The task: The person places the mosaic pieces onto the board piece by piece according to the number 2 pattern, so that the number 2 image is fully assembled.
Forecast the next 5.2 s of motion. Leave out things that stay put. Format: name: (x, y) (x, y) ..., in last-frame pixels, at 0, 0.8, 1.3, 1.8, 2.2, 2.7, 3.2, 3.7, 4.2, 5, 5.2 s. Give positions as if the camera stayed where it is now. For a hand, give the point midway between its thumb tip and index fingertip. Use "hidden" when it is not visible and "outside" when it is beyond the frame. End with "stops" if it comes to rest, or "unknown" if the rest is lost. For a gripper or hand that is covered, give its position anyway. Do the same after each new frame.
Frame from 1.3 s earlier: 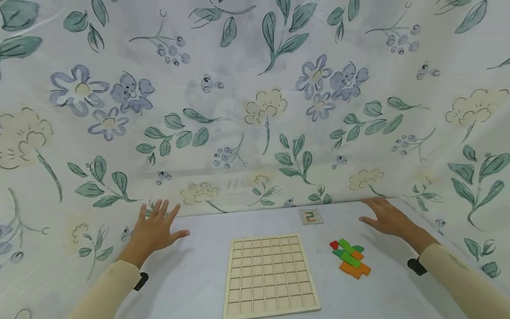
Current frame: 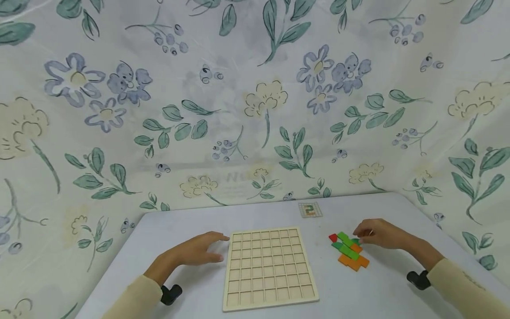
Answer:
dark green quarter-circle tile: (356, 241) (356, 241) (356, 240) (358, 240) (360, 239) (358, 237) (350, 233) (326, 226) (301, 227) (283, 227) (282, 228)
left hand: (215, 246) (221, 257) stops
right hand: (341, 239) (341, 243) (339, 242) (340, 244) (343, 241) (341, 240) (334, 235) (310, 228) (285, 229) (268, 230) (265, 230)

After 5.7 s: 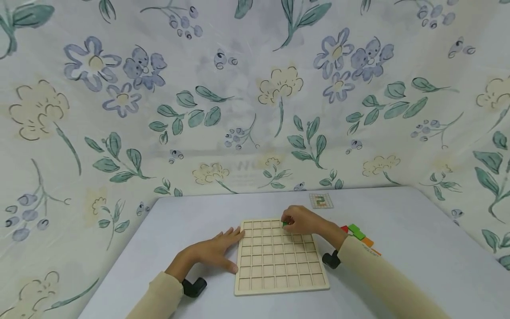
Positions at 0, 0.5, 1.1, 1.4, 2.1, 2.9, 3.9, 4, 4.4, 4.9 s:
right hand: (271, 225) (270, 228) (269, 229) (268, 230) (269, 230) (274, 226) (321, 220) (324, 220) (335, 222) (337, 226)

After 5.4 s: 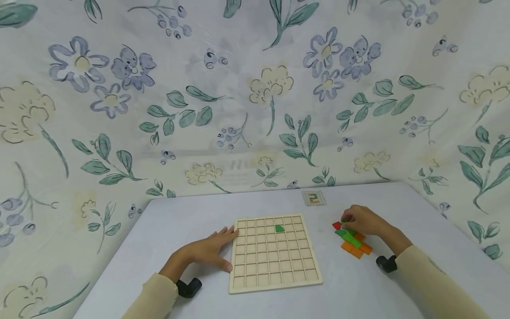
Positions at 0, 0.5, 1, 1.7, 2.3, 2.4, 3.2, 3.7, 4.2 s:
light green square tile: (347, 224) (347, 220) (346, 221) (344, 222) (344, 221) (344, 222) (342, 221) (340, 220) (333, 217)
right hand: (327, 224) (328, 224) (328, 224) (328, 224) (327, 224) (326, 224) (327, 221) (323, 222) (316, 217)

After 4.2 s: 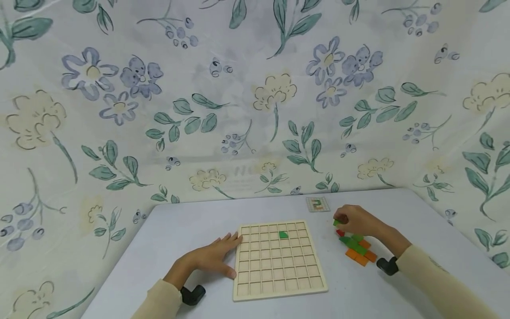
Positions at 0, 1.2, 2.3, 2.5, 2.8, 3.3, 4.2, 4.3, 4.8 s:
light green square tile: (337, 222) (299, 223) (277, 228) (275, 229) (275, 232) (273, 234) stops
right hand: (320, 223) (284, 224) (262, 229) (260, 230) (260, 232) stops

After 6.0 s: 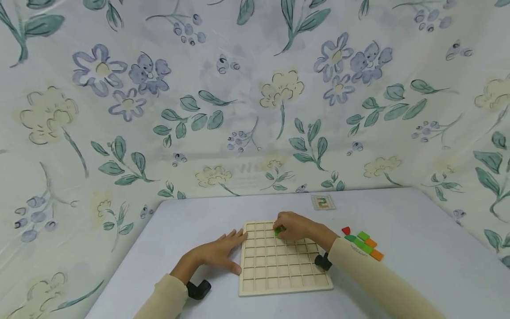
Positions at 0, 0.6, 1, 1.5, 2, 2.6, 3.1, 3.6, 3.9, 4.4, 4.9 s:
right hand: (263, 234) (275, 222) (296, 221) (319, 222) (345, 233) (359, 248) (360, 252) stops

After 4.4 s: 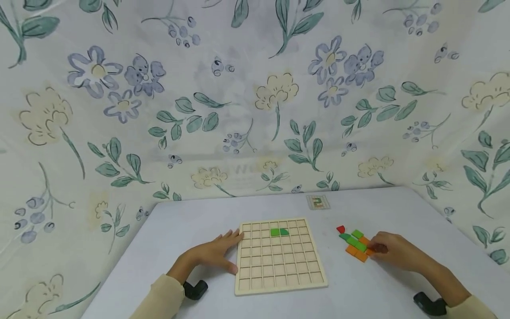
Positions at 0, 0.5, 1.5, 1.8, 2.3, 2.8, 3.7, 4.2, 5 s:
orange square tile: (370, 252) (371, 252) (372, 252) (371, 251) (359, 244) (338, 235) (311, 224) (298, 222) (280, 222)
right hand: (354, 253) (355, 253) (356, 252) (355, 252) (341, 243) (322, 233) (296, 224) (283, 222) (266, 222)

